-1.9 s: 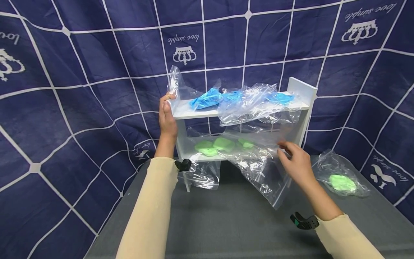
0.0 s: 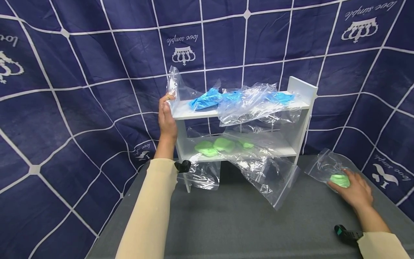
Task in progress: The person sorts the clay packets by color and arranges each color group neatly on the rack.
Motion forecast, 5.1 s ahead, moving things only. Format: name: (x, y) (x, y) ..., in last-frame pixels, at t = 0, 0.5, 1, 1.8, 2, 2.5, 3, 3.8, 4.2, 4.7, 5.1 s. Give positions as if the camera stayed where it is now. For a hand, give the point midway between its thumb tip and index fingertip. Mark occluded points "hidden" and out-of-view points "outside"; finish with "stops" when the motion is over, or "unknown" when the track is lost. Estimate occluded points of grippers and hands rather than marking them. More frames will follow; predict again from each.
green clay in clear plastic bag: (340, 181) (340, 181) (340, 183) (346, 180) (347, 176) (336, 170) (318, 164) (287, 151) (277, 145) (273, 139) (272, 139)
right hand: (342, 176) (342, 179) (342, 182) (345, 180) (347, 176) (335, 169) (315, 167) (282, 152) (274, 144) (270, 139) (272, 140)

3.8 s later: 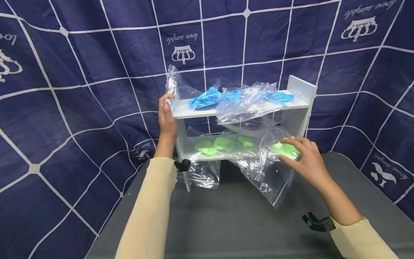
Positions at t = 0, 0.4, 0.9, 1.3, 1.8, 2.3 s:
green clay in clear plastic bag: (286, 150) (276, 144) (272, 138) stops
right hand: (282, 151) (273, 143) (270, 138) (272, 139) (276, 140) (286, 145)

